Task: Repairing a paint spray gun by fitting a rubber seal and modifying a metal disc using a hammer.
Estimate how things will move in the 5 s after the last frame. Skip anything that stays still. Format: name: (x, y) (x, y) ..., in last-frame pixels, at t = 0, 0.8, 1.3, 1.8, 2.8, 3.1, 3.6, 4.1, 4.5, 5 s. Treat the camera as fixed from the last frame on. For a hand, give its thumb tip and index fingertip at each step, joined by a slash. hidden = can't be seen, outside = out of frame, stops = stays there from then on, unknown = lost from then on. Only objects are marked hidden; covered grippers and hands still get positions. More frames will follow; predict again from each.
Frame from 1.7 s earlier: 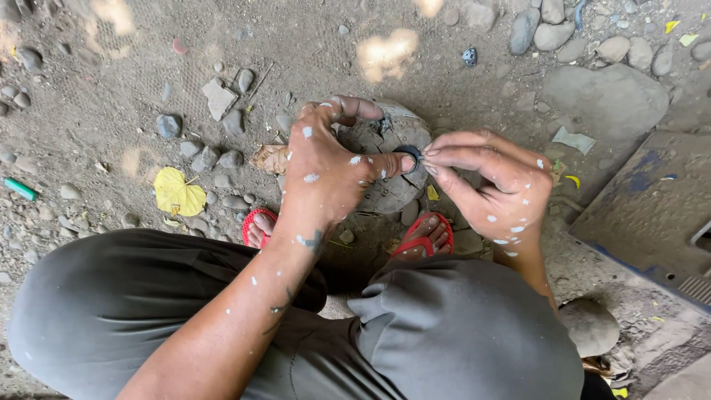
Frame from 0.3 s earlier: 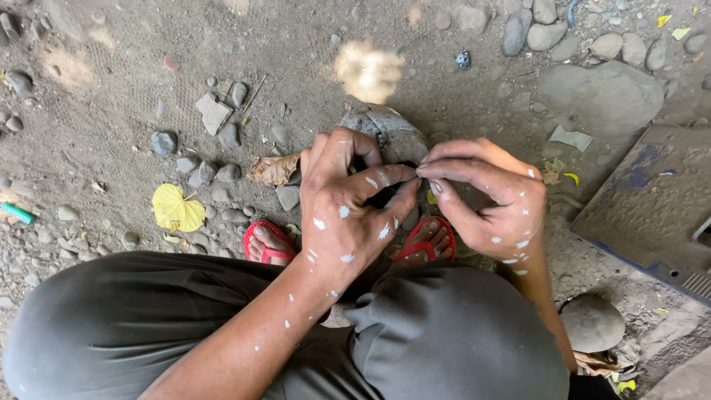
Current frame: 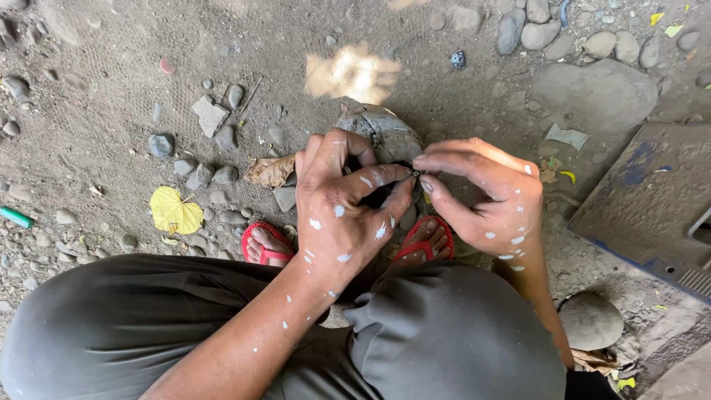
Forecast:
tiny metal pin: (416, 171) (418, 173) (419, 173) (410, 181) (412, 183) (417, 184) (424, 184) (431, 185) (425, 185) (422, 185)
left hand: (408, 190)/(404, 170) (397, 189)/(403, 170) (400, 190)/(403, 171) (401, 192)/(404, 173) (402, 196)/(407, 177) (409, 208)/(416, 186) (412, 201)/(419, 179) (416, 198)/(424, 182) (414, 197)/(419, 179) (410, 195)/(418, 180)
right hand: (428, 178)/(425, 161) (449, 173)/(445, 158) (438, 172)/(436, 168) (424, 178)/(436, 177) (429, 183)/(429, 183) (425, 182)/(437, 176) (439, 187)/(456, 160) (435, 188)/(461, 169) (469, 190)/(465, 173) (470, 196)/(475, 165)

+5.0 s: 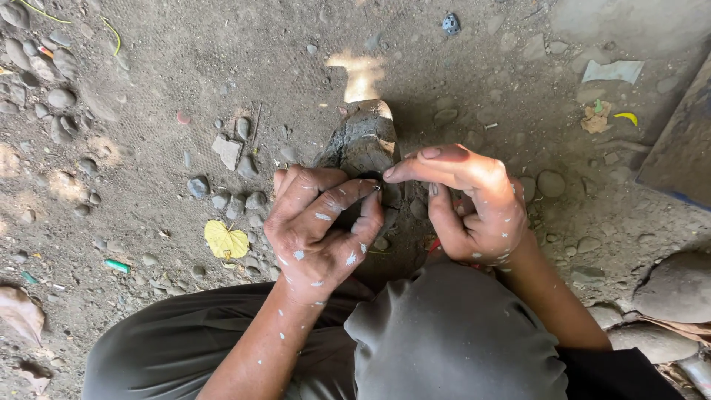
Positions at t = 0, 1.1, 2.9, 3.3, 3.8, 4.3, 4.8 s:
hammer with a long steel bolt head: hidden hidden outside (485, 199) (459, 194) (500, 190) (466, 167)
left hand: (372, 199)/(367, 186) (378, 199)/(373, 185) (370, 201)/(359, 196) (370, 206)/(357, 206) stops
right hand: (442, 183)/(424, 156) (399, 193)/(405, 159) outside (477, 226)/(467, 178) (458, 221)/(443, 185) (476, 214)/(466, 161) (470, 219)/(457, 151)

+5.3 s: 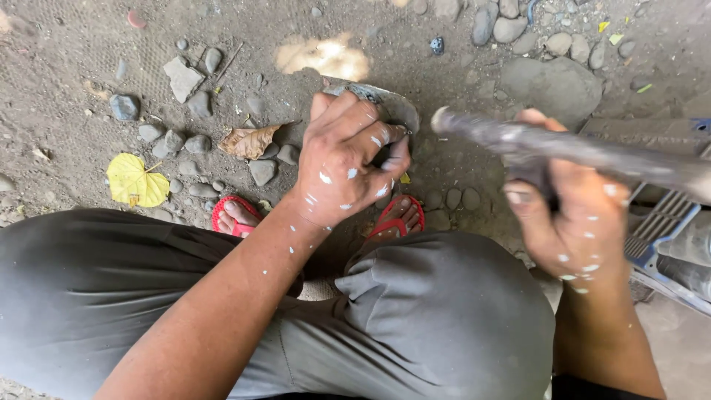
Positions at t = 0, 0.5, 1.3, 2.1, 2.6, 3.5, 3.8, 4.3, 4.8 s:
hammer with a long steel bolt head: (535, 146) (479, 136) (481, 147) (530, 139) (478, 157) (553, 171) (535, 133) (459, 142) (461, 137)
left hand: (399, 145)/(395, 139) (396, 148)/(395, 140) (397, 151)/(400, 134) (397, 150)/(395, 136) (396, 153)/(397, 136) (388, 152)/(377, 148) (382, 157)/(374, 148) (379, 153)/(387, 124) (388, 150)/(388, 133)
right hand: (501, 181)/(516, 120) (469, 178)/(478, 124) (475, 187)/(482, 133) (510, 169)/(533, 121) (474, 191)/(481, 137) (524, 186)/(549, 126) (494, 173)/(501, 147) (416, 148)/(418, 129) (409, 153)/(414, 136)

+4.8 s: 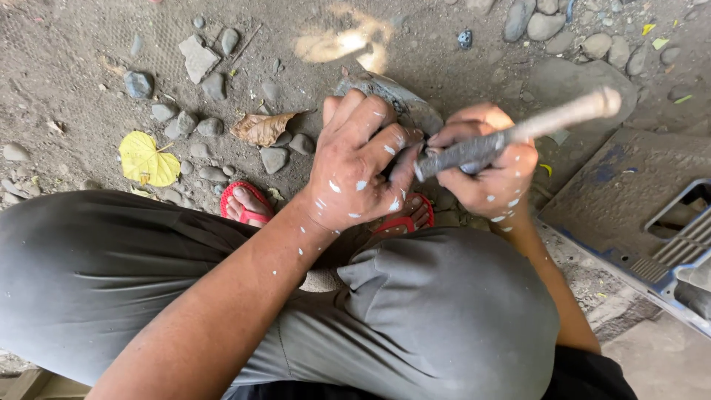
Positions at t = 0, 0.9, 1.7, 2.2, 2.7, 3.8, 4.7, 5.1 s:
hammer with a long steel bolt head: (489, 146) (483, 124) (474, 172) (510, 147) (526, 161) (561, 114) (488, 132) (488, 134)
small dark round disc: (423, 135) (423, 135) (423, 135) (423, 135) hidden hidden (429, 112) (434, 115)
tiny metal pin: hidden hidden hidden (438, 125) (450, 130) (452, 91) (429, 84) (447, 102)
left hand: (413, 155)/(415, 138) (412, 145)/(417, 123) (413, 138)/(418, 122) (407, 140)/(414, 118) (430, 143)/(446, 121) (445, 97)/(442, 85) (420, 95)/(418, 83) (435, 112)/(439, 89)
right hand: (432, 157)/(439, 141) (434, 139)/(438, 127) (426, 139)/(440, 124) (451, 132)/(454, 122) (457, 140)/(462, 132) (494, 116)/(520, 74) (425, 139)/(450, 108) (427, 138)/(451, 108)

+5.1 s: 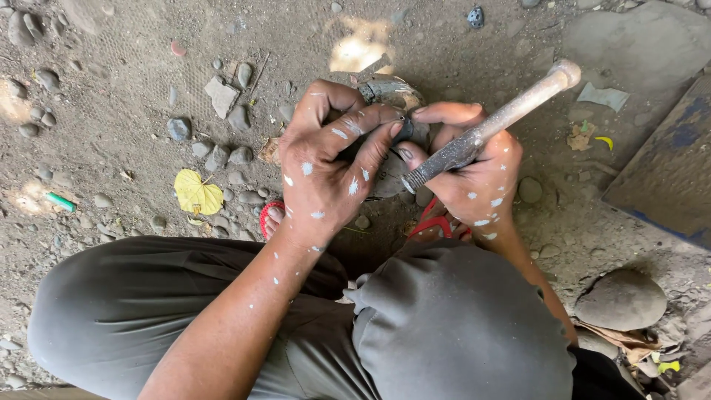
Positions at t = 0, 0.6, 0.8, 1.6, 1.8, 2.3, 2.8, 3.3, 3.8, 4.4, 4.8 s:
hammer with a long steel bolt head: (472, 137) (471, 138) (473, 136) (487, 148) (476, 132) (476, 149) (492, 150) (496, 132) (487, 126) (477, 134) (472, 144)
left hand: (395, 130)/(390, 109) (393, 133)/(391, 113) (394, 134)/(392, 112) (395, 145)/(392, 116) (397, 148)/(396, 120) (399, 150)/(396, 125) (393, 144)/(391, 123) (395, 143)/(391, 120) (392, 147)/(388, 120) stops
right hand: (405, 151)/(424, 116) (403, 153)/(423, 117) (404, 154)/(422, 118) (428, 149)/(429, 128) (417, 138)/(419, 115) (415, 134)/(421, 123) (433, 140)/(439, 122) (445, 140)/(462, 123) (426, 127)/(430, 120) (417, 138)/(418, 126) (416, 143)/(413, 130)

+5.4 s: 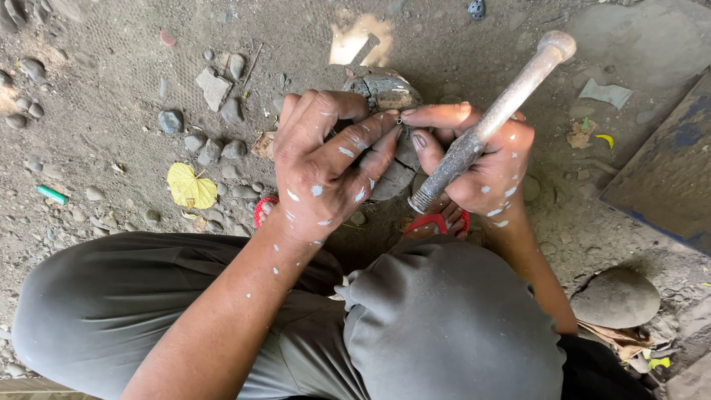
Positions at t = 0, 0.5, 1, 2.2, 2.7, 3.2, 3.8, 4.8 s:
hammer with a long steel bolt head: (473, 140) (474, 137) (474, 135) (497, 177) (490, 149) (556, 173) (556, 137) (633, 121)
tiny metal pin: (399, 121) (398, 127) (400, 127) (394, 141) (393, 140) (392, 138) hidden hidden
left hand: (392, 140)/(390, 116) (391, 137)/(389, 120) (394, 139)/(392, 123) (389, 151)/(380, 140) (384, 144)/(375, 136) (385, 145)/(376, 140) (379, 153)/(378, 140) (373, 148)/(366, 127)
right hand: (424, 131)/(417, 113) (422, 146)/(418, 119) (418, 148)/(424, 118) (458, 183)/(465, 129) (466, 163)/(467, 112) (539, 196)/(564, 107) (529, 162)/(540, 94) (620, 167)/(614, 98)

